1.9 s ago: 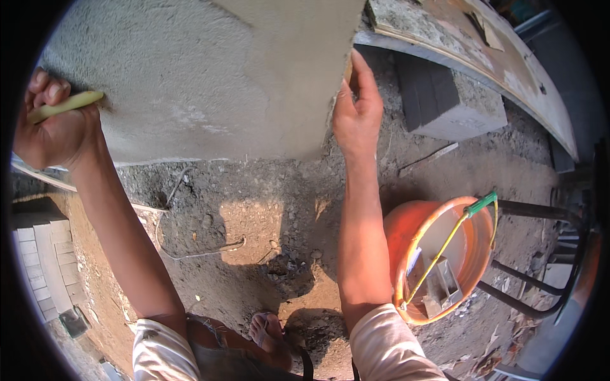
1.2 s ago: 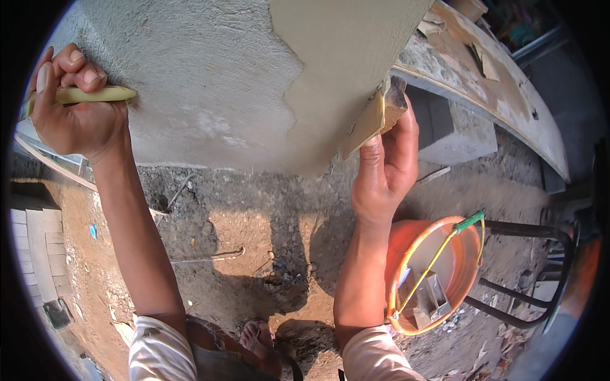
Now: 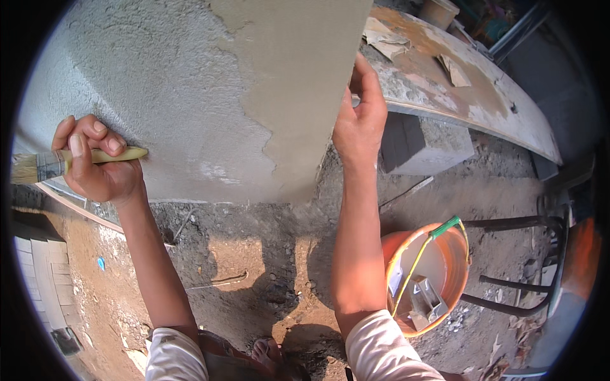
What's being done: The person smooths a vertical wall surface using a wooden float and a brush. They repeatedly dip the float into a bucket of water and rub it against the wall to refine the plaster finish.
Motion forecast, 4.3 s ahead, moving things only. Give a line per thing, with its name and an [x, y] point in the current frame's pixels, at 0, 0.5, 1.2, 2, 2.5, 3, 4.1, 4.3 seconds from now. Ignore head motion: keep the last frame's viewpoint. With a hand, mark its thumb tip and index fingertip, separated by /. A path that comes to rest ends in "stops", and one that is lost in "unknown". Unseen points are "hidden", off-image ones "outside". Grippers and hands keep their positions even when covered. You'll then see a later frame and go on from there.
small wooden float: [338, 126] [328, 109] [310, 89] [297, 279] [285, 217] [284, 205] [284, 193] [250, 207]
paintbrush with pale yellow handle: [69, 161] [63, 162] [60, 155] [198, 312] hidden hidden hidden hidden
left hand: [71, 145]/[72, 115] [65, 143]/[66, 120] [62, 134]/[63, 115] [198, 316]/[202, 309] unknown
right hand: [338, 83]/[355, 58] [322, 132]/[348, 85] [311, 108]/[335, 67] [305, 291]/[309, 276] [293, 218]/[303, 218] [292, 206]/[298, 210] [286, 191]/[306, 198] [251, 205]/[275, 207]

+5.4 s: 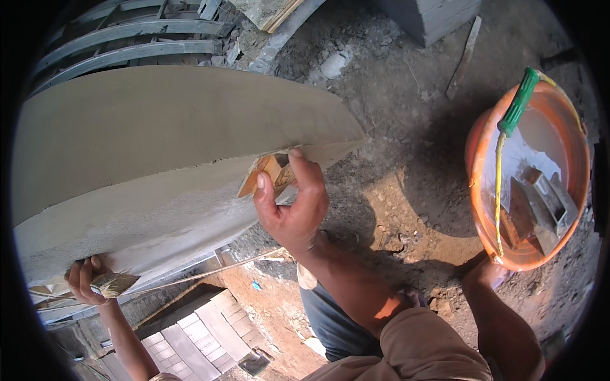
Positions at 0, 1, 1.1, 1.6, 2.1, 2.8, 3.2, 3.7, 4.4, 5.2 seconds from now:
small wooden float: [269, 174] [220, 208] [228, 162] [181, 220] [308, 272] [264, 115] [272, 109] [351, 226] [315, 109] [371, 135]
paintbrush with pale yellow handle: [105, 285] [116, 281] [118, 278] [123, 275] [260, 276] [250, 298] [264, 308] [341, 234] [337, 252] [356, 250]
left hand: [88, 255]/[82, 265] [99, 252]/[92, 262] [98, 250]/[91, 258] [100, 245]/[93, 255] [278, 298]/[258, 280] [258, 299]/[247, 291] [273, 305]/[263, 298] [333, 251]/[337, 238] [333, 263]/[334, 258] [348, 262]/[350, 257]
right hand: [258, 177]/[290, 149] [216, 215]/[235, 181] [221, 165]/[260, 124] [186, 225]/[172, 208] [313, 275]/[295, 253] [264, 127]/[247, 59] [261, 115]/[245, 71] [358, 219]/[348, 192] [304, 115]/[295, 80] [374, 138]/[370, 111]

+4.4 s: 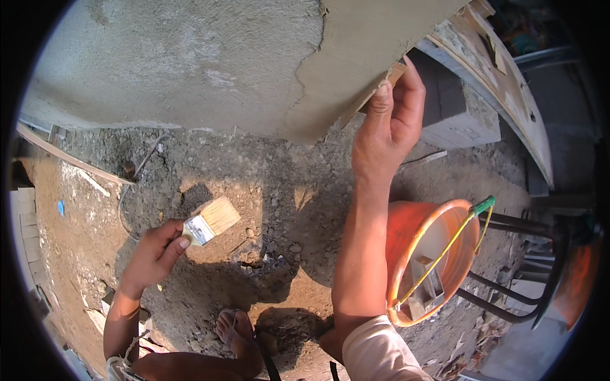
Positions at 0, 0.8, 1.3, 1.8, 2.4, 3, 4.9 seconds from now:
small wooden float: [379, 88] [342, 144] [331, 134] [365, 150] [366, 144] [335, 135] [291, 141]
paintbrush with pale yellow handle: [197, 231] [222, 242] [203, 236] [222, 230] [217, 249] [197, 245] hidden
left hand: [188, 242]/[188, 235] [207, 250]/[208, 245] [192, 244]/[193, 241] [210, 238]/[214, 231] [202, 256]/[208, 245] [186, 253]/[190, 240] unknown
right hand: [377, 81]/[392, 59] [348, 149]/[361, 129] [339, 128]/[350, 111] [360, 159]/[375, 143] [371, 148]/[381, 132] [336, 142]/[346, 124] [295, 143]/[300, 151]

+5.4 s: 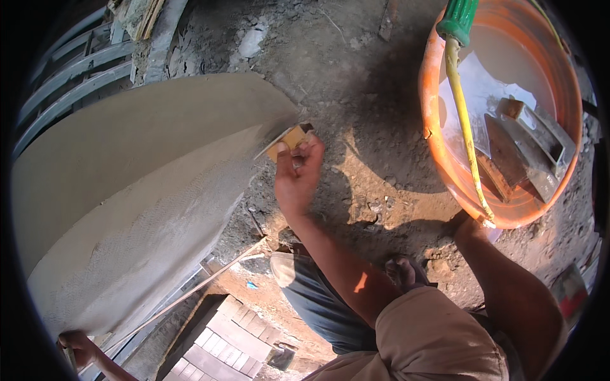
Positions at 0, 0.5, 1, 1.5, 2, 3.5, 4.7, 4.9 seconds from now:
small wooden float: [286, 142] [273, 149] [254, 134] [179, 173] [139, 236] [319, 207] [270, 163] [305, 258]
paintbrush with pale yellow handle: hidden hidden hidden hidden [77, 346] [243, 281] [219, 271] [265, 245]
right hand: [277, 150]/[293, 138] [258, 169]/[277, 147] [230, 168]/[248, 137] [182, 201]/[171, 174] [165, 236]/[140, 223] [329, 223]/[315, 196] [280, 173]/[268, 151] [311, 260]/[294, 244]

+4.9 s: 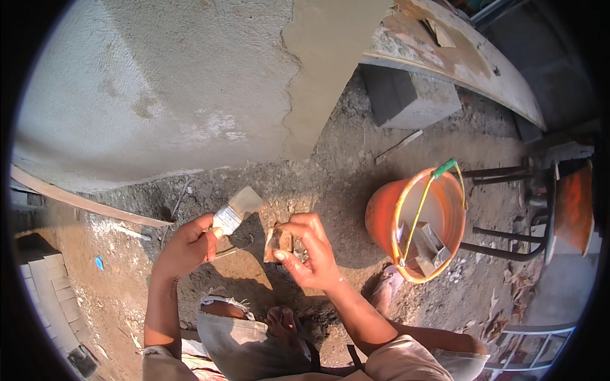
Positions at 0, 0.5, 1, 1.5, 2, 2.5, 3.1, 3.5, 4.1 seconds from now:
small wooden float: [278, 244] [379, 85] [371, 132] [386, 61] [311, 158] [290, 182] [382, 98] [352, 140] [460, 13]
paintbrush with pale yellow handle: [227, 220] [213, 285] [231, 240] [235, 281] [231, 279] [217, 253] [225, 289] [239, 251] [224, 273]
left hand: [219, 234]/[225, 235] [212, 302]/[213, 291] [230, 256]/[235, 246] [232, 301]/[229, 275] [228, 301]/[221, 273] [213, 271]/[213, 247] [219, 311]/[218, 282] [229, 266]/[235, 244] [217, 287]/[219, 266]
right hand: [278, 249]/[282, 227] [379, 100]/[392, 62] [364, 138]/[372, 122] [359, 86]/[413, 59] [311, 166]/[327, 139] [294, 192]/[301, 174] [382, 112]/[400, 76] [352, 140]/[359, 127] [387, 15]/outside

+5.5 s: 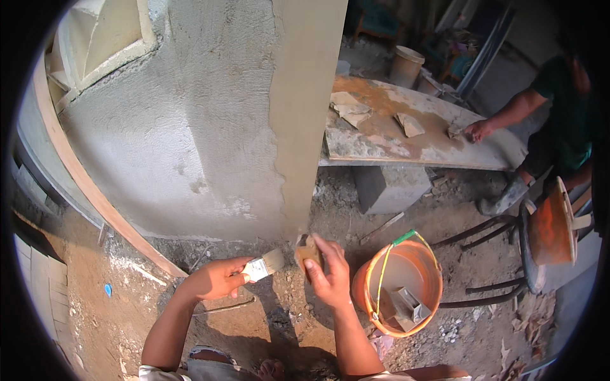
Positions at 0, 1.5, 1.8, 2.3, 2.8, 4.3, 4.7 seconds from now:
small wooden float: [307, 253] [317, 131] [273, 281] [365, 60] [263, 288] [364, 207] [365, 77]
paintbrush with pale yellow handle: [255, 270] [230, 298] [225, 274] [231, 298] [236, 284] [237, 273] [243, 298]
left hand: [251, 281]/[260, 264] [220, 311]/[226, 287] [222, 287]/[226, 270] [223, 312]/[224, 291] [230, 301]/[234, 281] [231, 288]/[234, 266] [232, 309]/[240, 287]
right hand: [311, 256]/[318, 235] [319, 155]/[328, 129] [276, 286]/[280, 266] [335, 66]/[355, 34] [271, 290]/[272, 267] [355, 209]/[368, 188] [346, 91]/[374, 51]

